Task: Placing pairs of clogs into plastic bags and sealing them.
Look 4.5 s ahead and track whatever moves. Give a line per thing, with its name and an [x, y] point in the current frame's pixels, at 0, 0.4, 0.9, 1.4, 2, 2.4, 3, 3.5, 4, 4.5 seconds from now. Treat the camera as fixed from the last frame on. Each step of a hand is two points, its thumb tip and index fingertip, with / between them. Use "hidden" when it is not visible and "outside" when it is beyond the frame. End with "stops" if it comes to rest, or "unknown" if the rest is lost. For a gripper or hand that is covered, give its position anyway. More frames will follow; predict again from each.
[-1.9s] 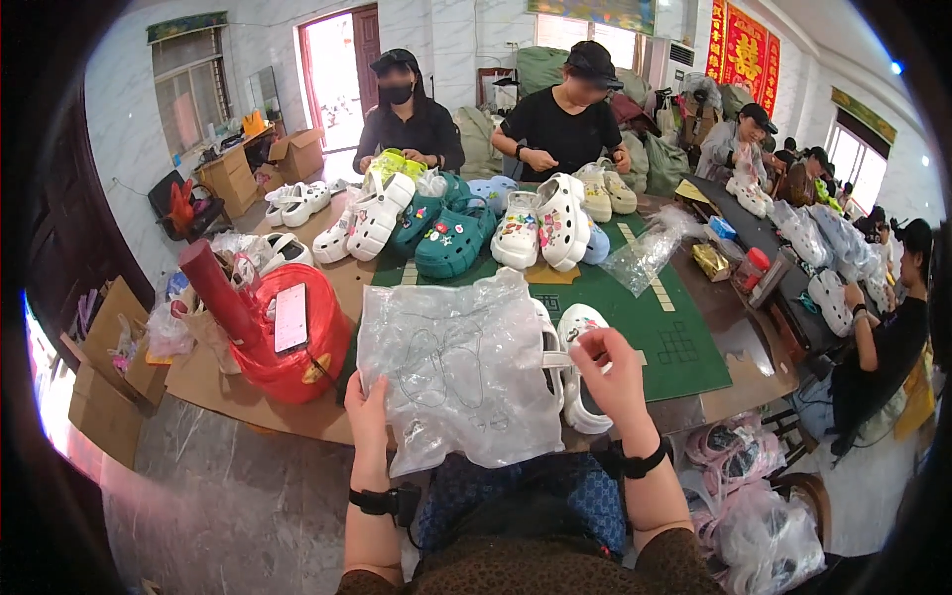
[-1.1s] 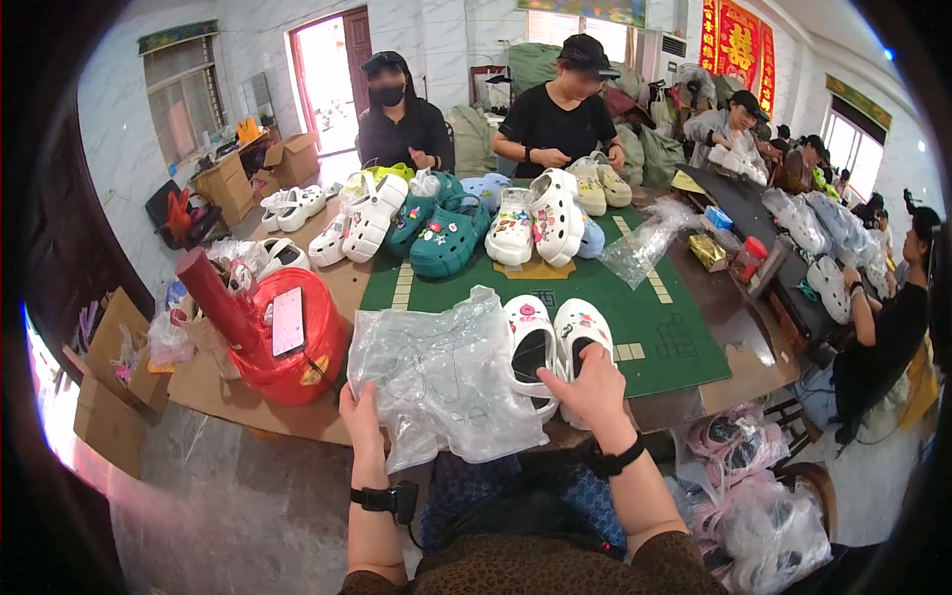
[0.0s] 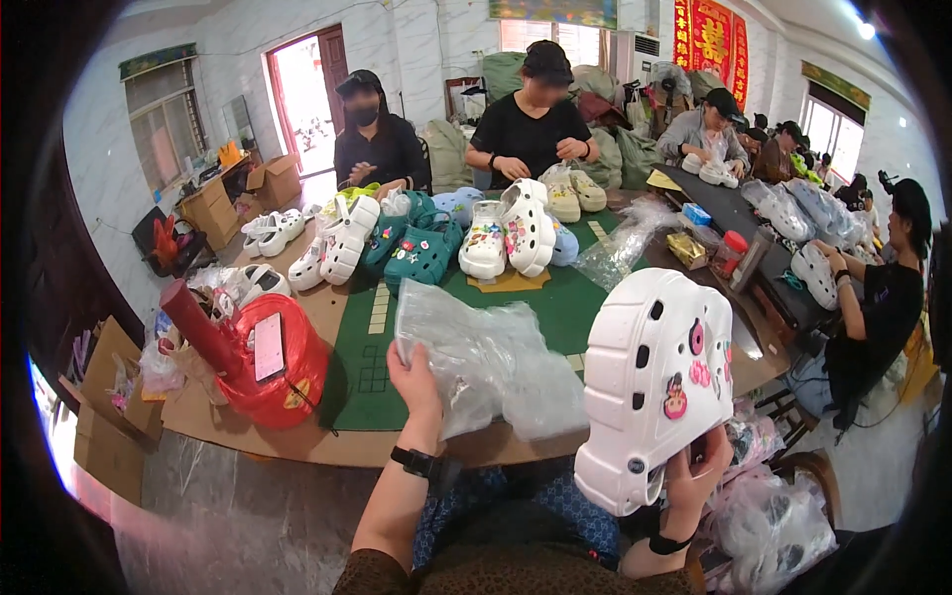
pair of white clogs with pink charms: [654, 387] [560, 388] [549, 390] [551, 393] [558, 393] [537, 436] [507, 453] [533, 435] [544, 425] [540, 429]
clear plastic bag with barcode label: [485, 361] [455, 346] [461, 350] [457, 354] [455, 357] [454, 346] [468, 343] [457, 346] [466, 348] [471, 351]
left hand: [421, 344]/[408, 335] [434, 357]/[412, 343] [443, 426]/[448, 412] [468, 437]/[467, 424] [470, 441]/[472, 425] [474, 435]/[471, 415] [456, 427]/[436, 383] [445, 428]/[449, 397] [463, 428]/[476, 407] [475, 427]/[483, 410]
right hand: [676, 434]/[693, 413] [588, 412]/[610, 414] [562, 399]/[582, 398] [561, 406]/[583, 398] [580, 406]/[602, 409] [599, 455]/[593, 435] [543, 465]/[568, 454] [557, 447]/[581, 443] [571, 439]/[595, 442] [554, 443]/[573, 443]

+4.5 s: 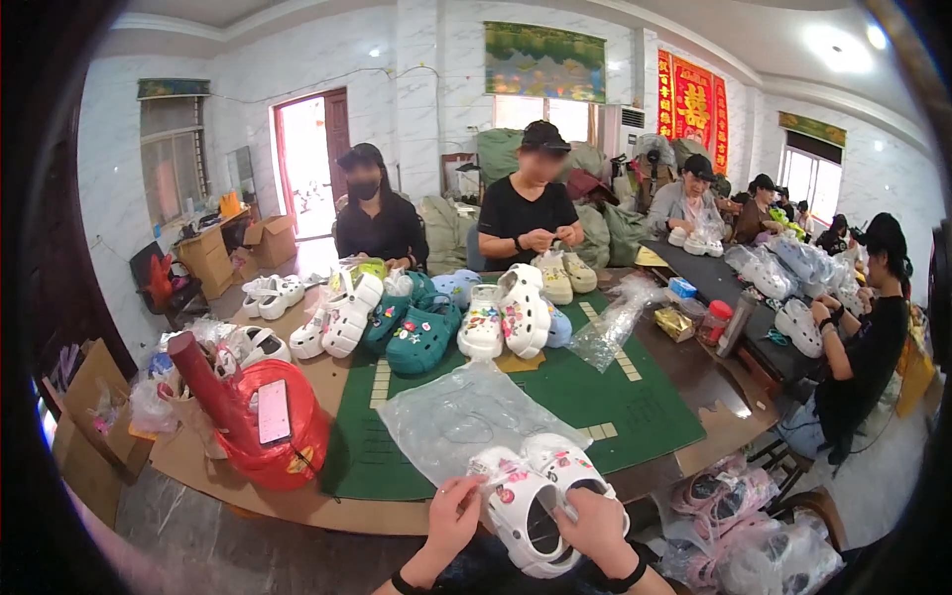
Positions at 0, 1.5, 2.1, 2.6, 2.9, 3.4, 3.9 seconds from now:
pair of white clogs with pink charms: [541, 498] [520, 490] [521, 492] [516, 493] [512, 490] [511, 481] [517, 478]
clear plastic bag with barcode label: [476, 428] [451, 439] [462, 439] [465, 436] [464, 429] [485, 420] [507, 426]
left hand: [480, 497]/[487, 482] [485, 518]/[494, 510] [529, 578]/[505, 513] [510, 576]/[469, 503] [502, 546]/[464, 492] [495, 547]/[451, 481] [504, 549]/[459, 493]
right hand: [555, 511]/[573, 509] [521, 487]/[520, 481] [568, 477]/[564, 447] [560, 469]/[562, 449] [570, 452]/[564, 455] [580, 443]/[572, 447] [588, 433]/[580, 441]

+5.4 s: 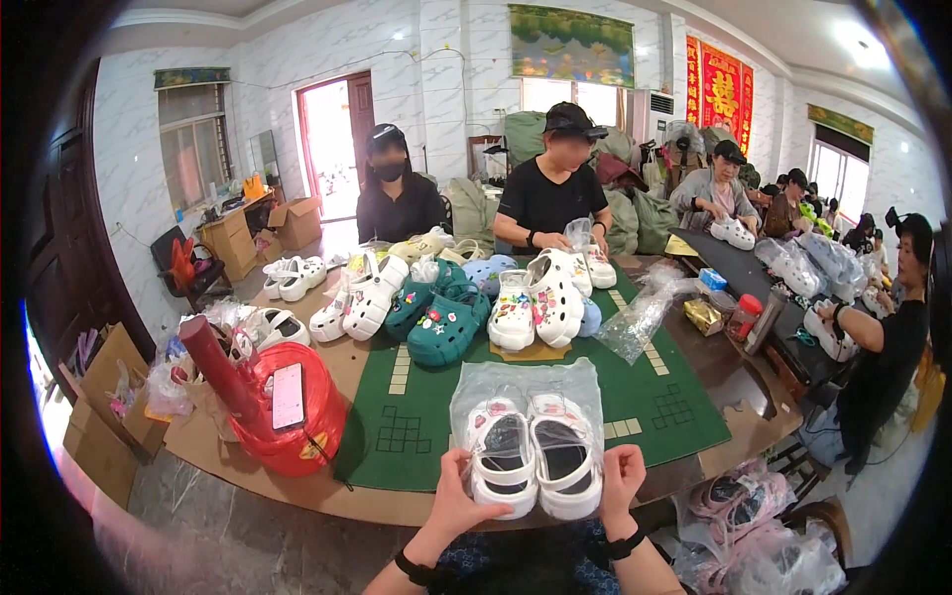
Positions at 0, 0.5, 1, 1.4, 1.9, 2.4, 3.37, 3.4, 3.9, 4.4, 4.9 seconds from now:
pair of white clogs with pink charms: [533, 455] [528, 450] [527, 445] [533, 423] [529, 418] [528, 419] [539, 426] stops
clear plastic bag with barcode label: [528, 422] [524, 427] [527, 432] [529, 440] [528, 436] [526, 440] [533, 455] stops
left hand: [512, 508]/[468, 454] [484, 510]/[464, 494] [497, 495]/[476, 470] [499, 488]/[478, 463] [503, 475]/[469, 448] [450, 507]/[436, 483] [453, 537]/[444, 507] [457, 538]/[447, 507] [574, 538]/[588, 513] [607, 525]/[621, 514] [611, 519]/[621, 512]
right hand: [601, 453]/[605, 452] [588, 492]/[599, 474] [547, 518]/[581, 471] [582, 488]/[597, 474] [568, 502]/[584, 479] [587, 507]/[601, 485] [631, 506]/[627, 509] [630, 507]/[625, 508] [625, 504]/[618, 491] [622, 510]/[620, 500] [628, 508]/[633, 501]

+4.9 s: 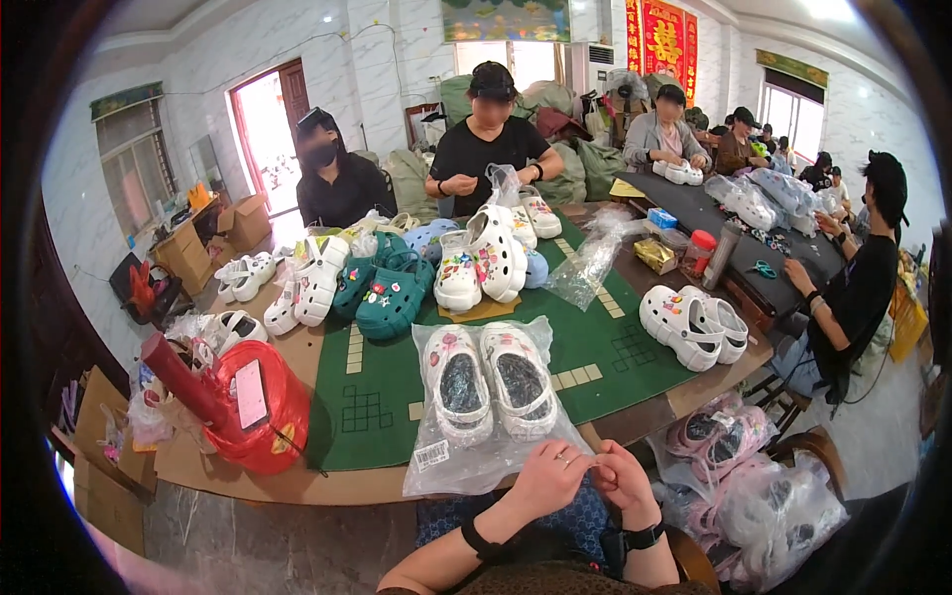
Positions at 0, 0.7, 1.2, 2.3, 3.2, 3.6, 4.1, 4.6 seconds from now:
pair of white clogs with pink charms: [488, 381] [488, 381] [488, 381] [488, 381] [495, 384] [493, 384] [496, 374] [706, 385]
clear plastic bag with barcode label: [491, 406] [490, 407] [495, 407] [493, 408] [500, 400] [497, 401] [505, 387] [703, 387]
left hand: [582, 471]/[590, 462] [482, 493]/[486, 484] [440, 494]/[442, 488] [445, 466]/[414, 430] [475, 466]/[442, 430] [472, 468]/[441, 432] [454, 465]/[432, 431] [453, 463]/[441, 434]
right hand: [598, 457]/[603, 449] [609, 448]/[617, 441] [621, 435]/[627, 429] [581, 426]/[593, 409] [478, 461]/[490, 402] [488, 462]/[487, 408] [490, 452]/[495, 424] [662, 434]/[700, 411]

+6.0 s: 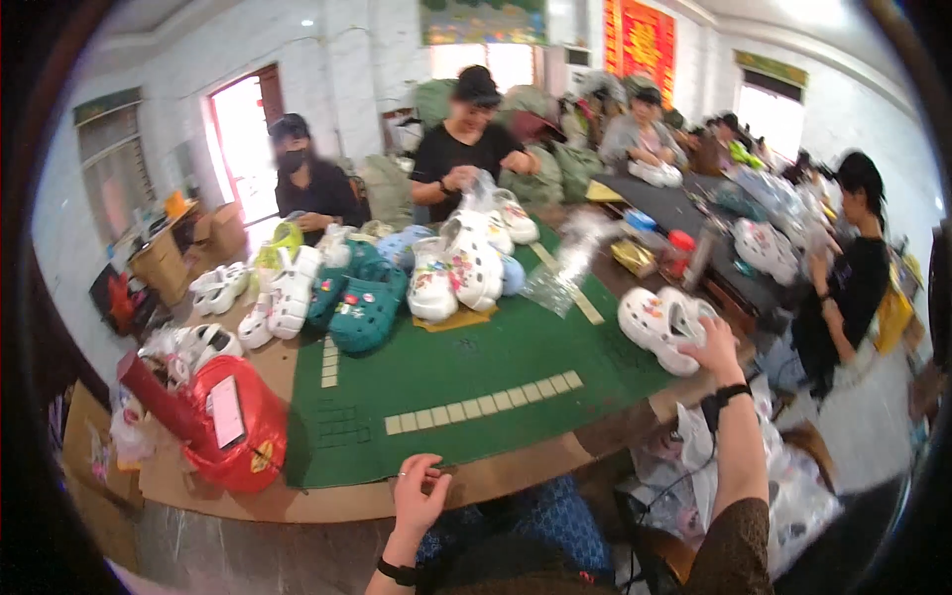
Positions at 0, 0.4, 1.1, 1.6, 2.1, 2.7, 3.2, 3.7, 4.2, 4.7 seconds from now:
pair of white clogs with multicolored charms: [666, 327] [670, 326] [472, 408] [453, 424] [461, 424] [441, 417] stops
crumpled clear plastic bag: hidden hidden [523, 395] [502, 416] [514, 424] [467, 471] [489, 503] [485, 469] [484, 450] [478, 466]
left hand: [447, 477]/[439, 461] [455, 478]/[445, 461] [462, 483]/[424, 444] [466, 484]/[420, 441] [480, 479]/[430, 440] [445, 512]/[417, 438] [484, 515]/[452, 470] [379, 487]/[373, 468] [371, 514]/[340, 459] [419, 512]/[423, 481]
right hand: [681, 353]/[701, 317] [682, 355]/[701, 339] [482, 442]/[497, 416] [505, 436]/[520, 399] [538, 420]/[539, 419] [517, 490]/[516, 477] [503, 512]/[501, 471] [567, 446]/[557, 436] [580, 437]/[566, 428] [564, 453]/[578, 443]

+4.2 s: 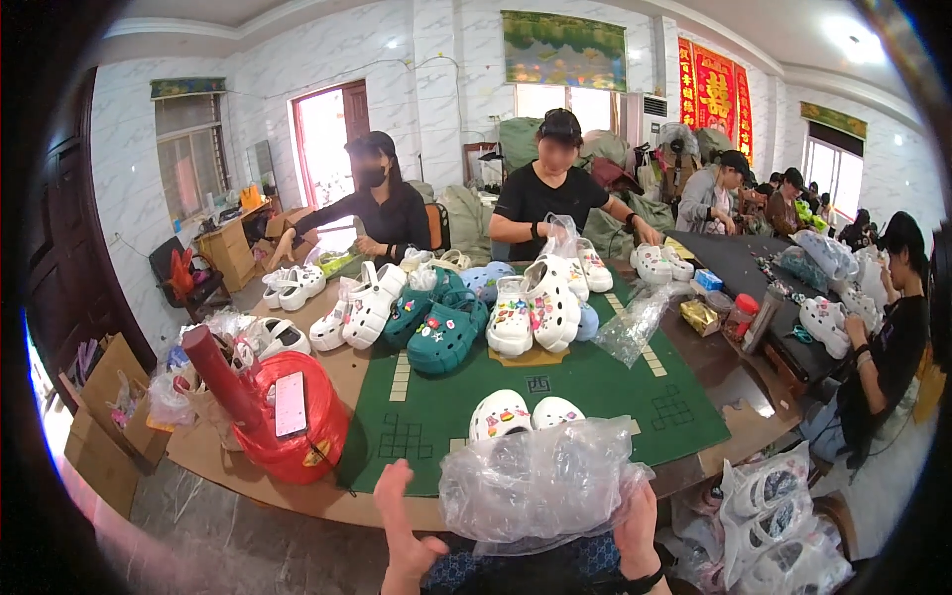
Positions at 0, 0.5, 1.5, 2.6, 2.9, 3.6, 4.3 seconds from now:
pair of white clogs with multicolored charms: [525, 431] [525, 431] [525, 431] [525, 431] [525, 431] [540, 450] [716, 457]
crumpled clear plastic bag: [538, 482] [533, 495] [571, 505] [498, 447] [472, 457] [471, 444] [541, 415]
left hand: [429, 524]/[404, 469] [466, 531]/[477, 502] [509, 547]/[516, 533] [452, 514]/[467, 482] [397, 490]/[404, 467] [415, 462]/[402, 443] [512, 466]/[533, 432]
right hand: [631, 480]/[618, 471] [615, 492]/[629, 484] [586, 540]/[579, 503] [529, 494]/[540, 450] [566, 476]/[582, 459] [530, 469]/[554, 455] [724, 488]/[731, 467]

